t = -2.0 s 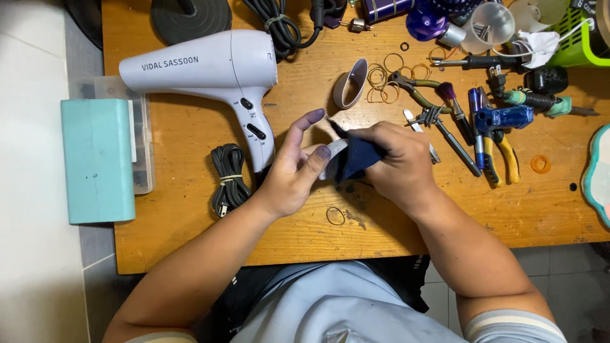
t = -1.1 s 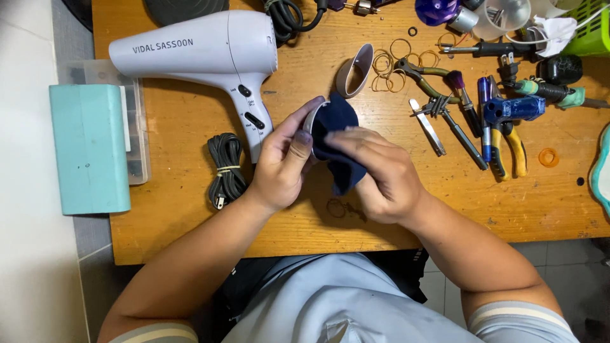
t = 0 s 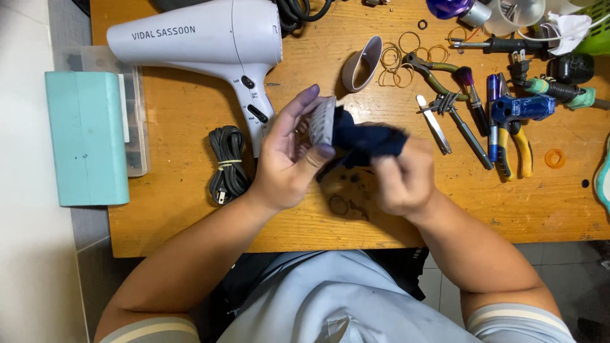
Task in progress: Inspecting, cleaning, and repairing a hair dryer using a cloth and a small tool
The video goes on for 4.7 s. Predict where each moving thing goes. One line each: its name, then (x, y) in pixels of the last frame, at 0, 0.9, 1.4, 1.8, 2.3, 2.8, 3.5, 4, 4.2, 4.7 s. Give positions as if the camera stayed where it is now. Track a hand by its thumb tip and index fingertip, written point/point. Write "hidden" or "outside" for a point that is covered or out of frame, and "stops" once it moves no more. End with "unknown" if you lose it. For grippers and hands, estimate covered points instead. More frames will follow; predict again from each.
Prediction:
round white hair dryer filter grille: (321, 123) (311, 116) (314, 119) (302, 110) (311, 114) (299, 110) (312, 124) (307, 118) (306, 117) (320, 126)
dark navy cloth: (362, 141) (346, 141) (337, 143) (323, 144) (331, 135) (324, 127) (341, 133) (351, 137) (340, 139) (348, 135)
left hand: (334, 148)/(313, 91) (309, 134)/(301, 81) (322, 141)/(305, 84) (307, 131)/(292, 79) (325, 142)/(304, 82) (297, 126)/(310, 91) (302, 136)/(313, 83) (277, 119)/(292, 79) (280, 118)/(295, 78) (299, 130)/(314, 90)
right hand: (376, 149)/(368, 140) (360, 179)/(343, 124) (347, 180)/(335, 130) (335, 186)/(317, 140) (353, 178)/(333, 135) (340, 192)/(319, 146) (349, 194)/(336, 142) (369, 171)/(355, 124) (354, 176)/(339, 134) (359, 170)/(353, 121)

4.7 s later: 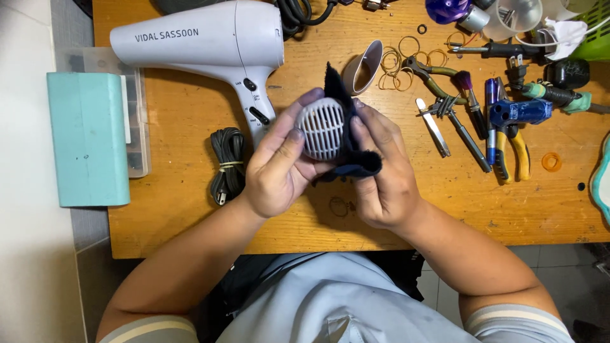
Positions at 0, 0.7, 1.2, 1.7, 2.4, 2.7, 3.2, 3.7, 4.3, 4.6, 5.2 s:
round white hair dryer filter grille: (321, 129) (319, 129) (302, 113) (301, 113) (308, 115) (309, 117) (326, 135) (322, 133) (301, 115) (303, 116) (336, 139)
dark navy cloth: (350, 138) (343, 138) (329, 122) (327, 121) (344, 142) (337, 134) (353, 142) (346, 140) (328, 122) (329, 123) (352, 139)
left hand: (301, 132)/(316, 94) (296, 136)/(310, 97) (274, 112)/(288, 75) (277, 111)/(291, 77) (282, 116)/(297, 81) (284, 119)/(295, 82) (307, 142)/(317, 103) (304, 144)/(316, 103) (275, 115)/(288, 76) (278, 116)/(293, 81) (328, 152)/(343, 113)
right hand: (361, 172)/(355, 124) (354, 168)/(345, 122) (335, 172)/(325, 132) (334, 175)/(324, 134) (362, 168)/(345, 128) (348, 167)/(339, 129) (373, 159)/(354, 115) (361, 167)/(346, 124) (339, 174)/(324, 135) (340, 174)/(323, 135) (367, 154)/(353, 114)

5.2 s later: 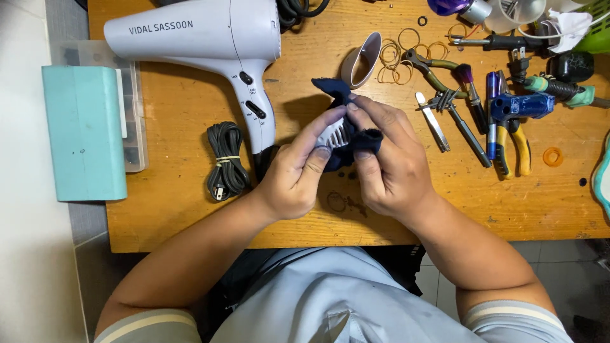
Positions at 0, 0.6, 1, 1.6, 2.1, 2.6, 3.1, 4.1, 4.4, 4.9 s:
round white hair dryer filter grille: (333, 132) (305, 114) (294, 108) (318, 123) (322, 130) (303, 110) (298, 104) (305, 112) (313, 117) (328, 130)
dark navy cloth: (349, 131) (326, 116) (319, 108) (334, 129) (334, 126) (322, 115) (322, 106) (333, 117) (337, 118) (343, 128)
left hand: (325, 146)/(340, 106) (285, 115)/(293, 76) (276, 103)/(286, 67) (309, 136)/(316, 93) (319, 139)/(331, 94) (293, 117)/(297, 74) (286, 109)/(293, 70) (296, 119)/(294, 84) (312, 137)/(301, 97) (337, 159)/(329, 114)
right hand: (364, 147)/(350, 106) (334, 168)/(322, 128) (321, 169)/(308, 132) (346, 157)/(331, 116) (346, 153)/(334, 112) (327, 164)/(314, 126) (320, 165)/(309, 130) (335, 174)/(320, 136) (345, 173)/(330, 131) (357, 164)/(339, 122)

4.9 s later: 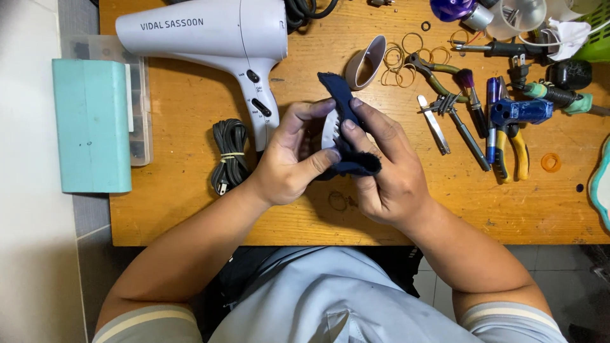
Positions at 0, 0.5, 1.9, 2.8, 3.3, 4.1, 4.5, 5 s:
round white hair dryer filter grille: (332, 131) (335, 135) (307, 112) (339, 145) (316, 117) (319, 134) (321, 144) (312, 153)
dark navy cloth: (347, 129) (349, 136) (330, 124) (349, 145) (333, 136) (345, 144) (342, 121) (332, 123)
left hand: (340, 159)/(333, 115) (345, 157)/(339, 110) (303, 119)/(295, 88) (348, 165)/(333, 115) (329, 139)/(305, 98) (308, 100)/(335, 99) (314, 115)/(349, 115) (305, 122)/(348, 112)
right hand: (360, 163)/(343, 122) (359, 159)/(342, 120) (335, 175)/(322, 139) (363, 167)/(342, 129) (353, 174)/(331, 136) (353, 154)/(338, 114) (342, 161)/(327, 120) (330, 168)/(311, 139)

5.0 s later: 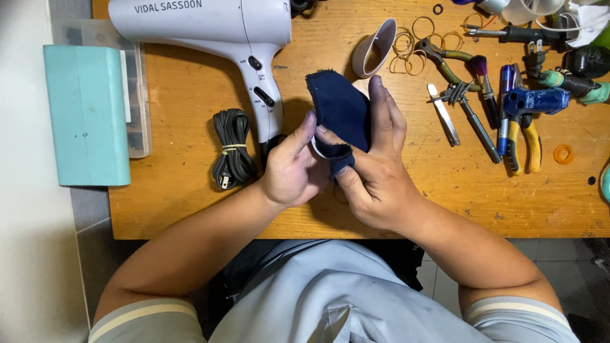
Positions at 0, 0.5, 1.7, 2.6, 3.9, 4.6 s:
left hand: (312, 114)/(357, 103) (316, 118)/(356, 104) (306, 127)/(343, 101) (318, 123)/(358, 98) (314, 105)/(354, 75) (308, 109)/(360, 99)
right hand: (338, 162)/(318, 132) (353, 161)/(330, 123) (344, 171)/(318, 144) (347, 154)/(334, 114) (356, 163)/(323, 138) (375, 154)/(337, 134)

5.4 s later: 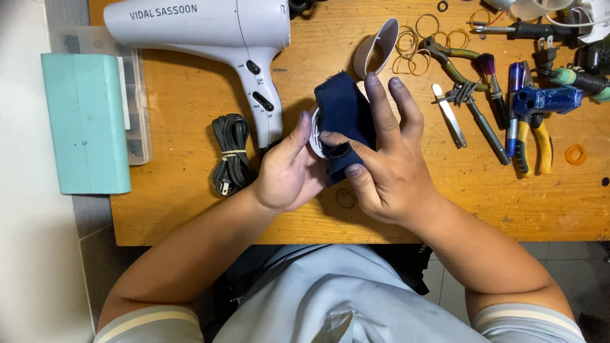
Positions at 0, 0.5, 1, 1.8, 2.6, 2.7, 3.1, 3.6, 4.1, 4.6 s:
round white hair dryer filter grille: (320, 136) (325, 137) (330, 140) (323, 137) (336, 136) (336, 138) (324, 118) (332, 121) (330, 118) (336, 121)
dark navy cloth: (345, 118) (351, 118) (361, 114) (351, 120) (447, 120) (441, 139) (345, 129) (348, 117) (340, 122) (396, 96)
left hand: (308, 113)/(360, 103) (314, 124)/(364, 110) (317, 129)/(362, 115) (308, 122)/(355, 104) (304, 117)/(353, 114) (308, 120)/(353, 110) (315, 129)/(334, 92) (331, 152)/(342, 94) (318, 131)/(334, 84) (310, 115)/(336, 84)
right hand: (350, 160)/(325, 137) (353, 165)/(329, 125) (360, 168)/(339, 118) (363, 173)/(332, 132) (525, 116)/(481, 63) (518, 147)/(454, 90) (334, 209)/(324, 139) (326, 209)/(331, 136) (342, 164)/(328, 125) (390, 110)/(390, 78)

